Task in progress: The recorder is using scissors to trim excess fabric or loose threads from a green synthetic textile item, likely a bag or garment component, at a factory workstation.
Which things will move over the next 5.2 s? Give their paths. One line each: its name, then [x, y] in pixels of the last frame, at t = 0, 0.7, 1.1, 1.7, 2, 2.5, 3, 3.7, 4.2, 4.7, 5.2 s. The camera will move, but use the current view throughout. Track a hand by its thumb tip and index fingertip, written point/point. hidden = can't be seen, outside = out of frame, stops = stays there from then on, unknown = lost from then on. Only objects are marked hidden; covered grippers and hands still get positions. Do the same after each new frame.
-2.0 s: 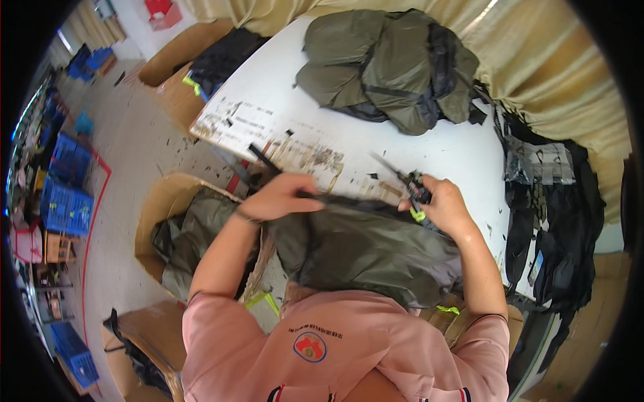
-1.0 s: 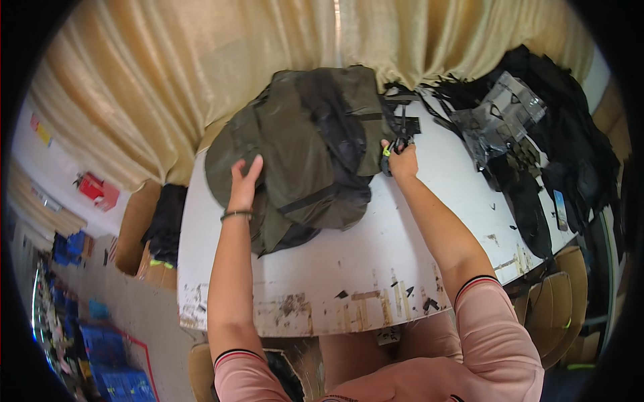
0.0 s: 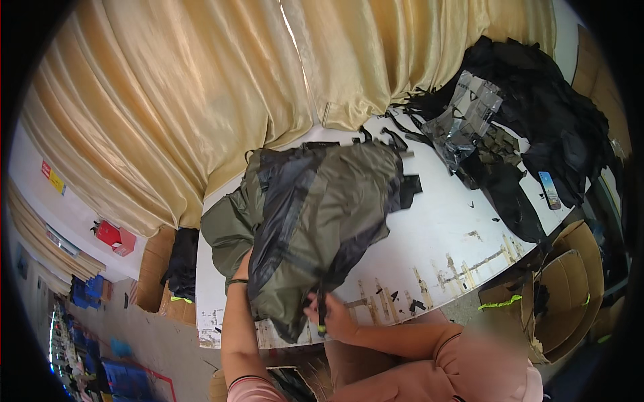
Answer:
black scissors with neon-wrapped handle: [321, 305] [489, 248] [407, 296] [512, 267] [540, 309] [446, 265] [468, 262] [473, 274] [472, 291] [469, 295] [467, 299]
olive green fabric bag: hidden [397, 265] [408, 336] [374, 347] [385, 332] [385, 345] [384, 352] [397, 354] [397, 356] stops
pile of green and black bags: [307, 221] [296, 237] stops
left hand: [260, 251]/[255, 238] [389, 352]/[396, 348] [403, 387]/[410, 370] [276, 365]/[272, 359] [277, 364]/[273, 355] [328, 340]/[319, 327] [332, 345]/[324, 339] [436, 322]/[442, 307] [436, 331]/[444, 317] stops
right hand: [311, 310]/[315, 302] [469, 257]/[476, 250] [414, 314]/[425, 294] [491, 267]/[503, 258] [528, 319]/[535, 314] [452, 277]/[452, 265] [467, 286]/[472, 275] [474, 294]/[477, 281] [490, 293]/[486, 275] [487, 300]/[485, 282] [484, 306]/[484, 290]

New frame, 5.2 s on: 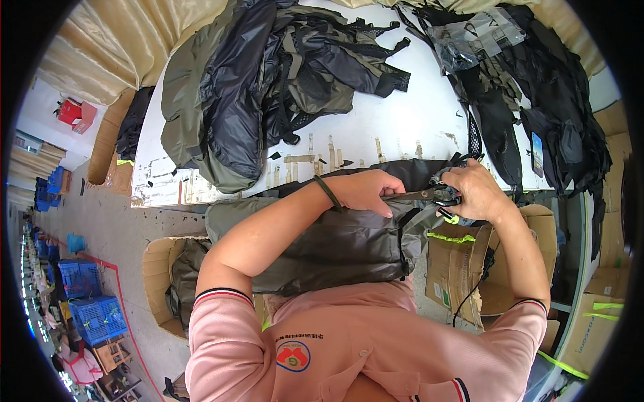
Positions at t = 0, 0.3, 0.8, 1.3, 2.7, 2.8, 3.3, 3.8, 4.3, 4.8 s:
black scissors with neon-wrapped handle: [430, 194] [428, 191] [452, 186] [439, 177] [309, 193] [311, 193] [309, 195] [307, 196] [310, 197] [321, 189]
olive green fabric bag: [330, 236] [326, 235] [339, 234] [316, 232] [299, 247] [299, 248] [298, 249] [298, 250] [297, 250] [288, 248]
left hand: [387, 217]/[400, 208] [386, 214]/[399, 204] [350, 214]/[353, 192] [275, 213]/[268, 190] [278, 215]/[267, 193] [279, 215]/[267, 191] [278, 217]/[269, 188] [279, 219]/[269, 190] [276, 221]/[265, 191] [239, 228]/[238, 210]
right hand: [448, 211]/[452, 191] [448, 208]/[450, 188] [454, 184]/[448, 170] [433, 186]/[445, 169] [331, 206]/[336, 186] [332, 208]/[337, 187] [327, 214]/[336, 189] [326, 214]/[332, 190] [327, 213]/[334, 192] [329, 213]/[342, 194]

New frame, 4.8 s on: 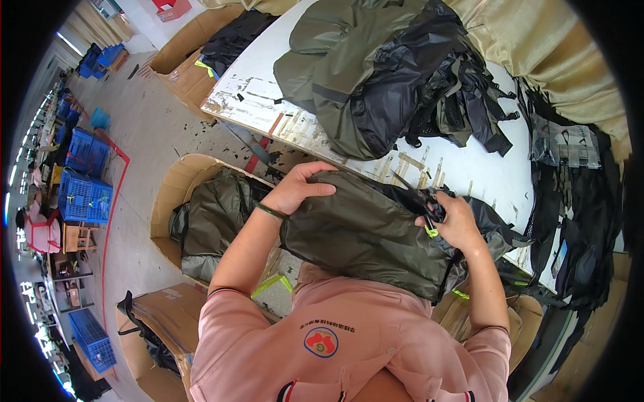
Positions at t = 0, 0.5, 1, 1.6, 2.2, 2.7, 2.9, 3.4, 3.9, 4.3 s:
black scissors with neon-wrapped handle: [423, 199] [394, 199] [397, 205] [397, 201] [400, 201] [395, 193] [403, 176] [432, 241] [445, 281] [451, 301]
olive green fabric bag: [370, 234] [365, 241] [365, 242] [366, 241] [367, 243] [380, 257] [385, 252] [404, 26] [421, 164] [413, 229]
left hand: [333, 192]/[339, 175] [344, 207]/[352, 189] [344, 208]/[353, 191] [350, 211]/[359, 194] [352, 214]/[360, 199] [376, 197]/[371, 197] [359, 223]/[357, 225] [402, 215]/[400, 187] [295, 99]/[283, 69] [445, 210]/[459, 190]
right hand: [420, 222]/[436, 211] [402, 227]/[419, 206] [403, 233]/[421, 212] [405, 226]/[425, 208] [409, 225]/[426, 206] [381, 222]/[389, 202] [387, 192]/[395, 180] unknown

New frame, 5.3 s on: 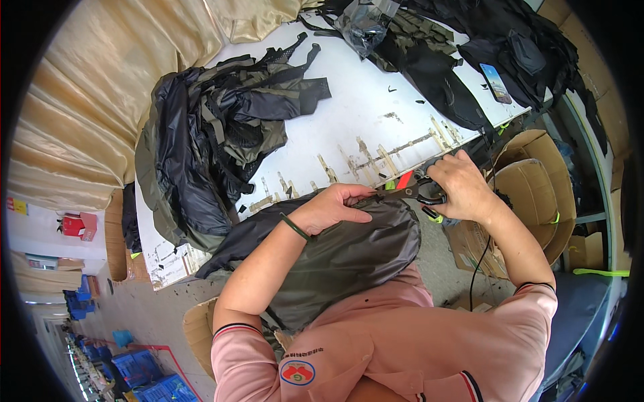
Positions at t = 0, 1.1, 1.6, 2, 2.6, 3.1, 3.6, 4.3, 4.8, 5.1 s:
black scissors with neon-wrapped handle: [413, 192] [400, 166] [401, 174] [395, 177] [374, 198] [374, 203] [373, 203] [353, 210] stops
olive green fabric bag: [337, 253] [330, 254] [326, 259] [323, 262] [321, 267] [321, 268] [322, 269] [317, 274] stops
left hand: [369, 221]/[380, 197] [314, 234]/[309, 222] [327, 244]/[323, 234] [326, 246]/[318, 241] [323, 247]/[320, 236] [324, 247]/[319, 233] [324, 247]/[319, 233] [322, 245]/[313, 227] stops
right hand: [434, 206]/[442, 185] [394, 202]/[398, 189] [400, 202]/[406, 187] [402, 202]/[406, 189] [400, 201]/[389, 177] [399, 204]/[394, 184] [397, 208]/[395, 186] [380, 213]/[373, 192] [383, 215]/[382, 195] [383, 209]/[378, 192]

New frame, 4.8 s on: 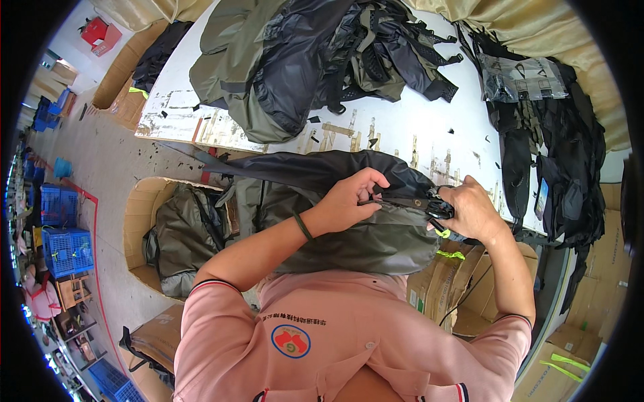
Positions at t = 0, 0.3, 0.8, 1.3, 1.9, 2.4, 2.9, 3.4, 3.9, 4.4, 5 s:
black scissors with neon-wrapped handle: [423, 204] [423, 201] [477, 179] [466, 175] [453, 161] [340, 159] [325, 159] [372, 125] [388, 94] [436, 126] outside
olive green fabric bag: [340, 231] [337, 230] [353, 210] [346, 213] [343, 216] [326, 221] [328, 224] [306, 217] [164, 236] stops
olive green fabric bag: hidden hidden hidden hidden hidden hidden hidden hidden hidden [248, 24] [93, 113]
left hand: [377, 211]/[385, 188] [378, 211]/[385, 190] [283, 168]/[283, 159] [282, 166]/[286, 164] [290, 178]/[291, 166] [284, 179]/[288, 169] [285, 180]/[288, 171] [197, 197]/[200, 187] [149, 219]/[131, 206] [209, 56]/[208, 38] unknown
right hand: [439, 223]/[451, 208] [441, 218]/[452, 204] [480, 194]/[487, 185] [468, 188]/[475, 180] [451, 182]/[467, 171] [362, 176]/[370, 153] [352, 174]/[359, 151] [369, 145]/[383, 130] [369, 110]/[385, 110] [415, 140]/[429, 137] [331, 12]/outside

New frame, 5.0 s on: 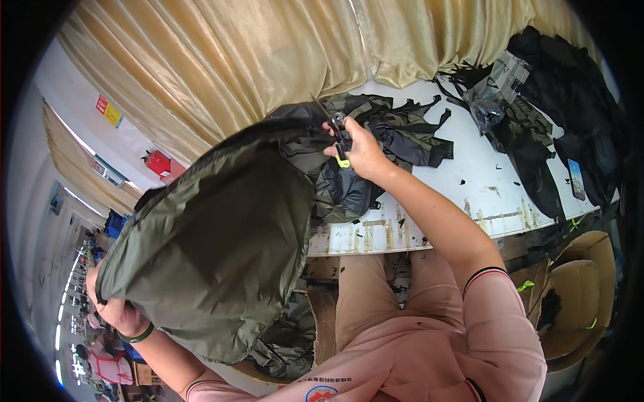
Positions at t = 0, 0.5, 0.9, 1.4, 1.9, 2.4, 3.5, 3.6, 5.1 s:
black scissors with neon-wrapped handle: [337, 131] [527, 147] [509, 216] [507, 230] [390, 252] [385, 257] [382, 261] [383, 261] [396, 250]
olive green fabric bag: [216, 236] [342, 269] [390, 279] [390, 286] [370, 292] [367, 297] [361, 302] [361, 302] [360, 296]
left hand: [117, 289]/[107, 267] [206, 278]/[205, 260] [329, 255]/[330, 236] [355, 261]/[358, 251] [346, 281]/[349, 268] [347, 280]/[350, 269] [352, 282]/[356, 271] [352, 283]/[357, 271] [325, 287]/[330, 269]
right hand: [328, 151]/[330, 132] [487, 166]/[501, 143] [511, 233]/[509, 225] [505, 247]/[509, 235] [407, 268]/[412, 239] [399, 275]/[408, 248] [395, 277]/[406, 252] [397, 277]/[407, 252] [402, 272]/[413, 250]

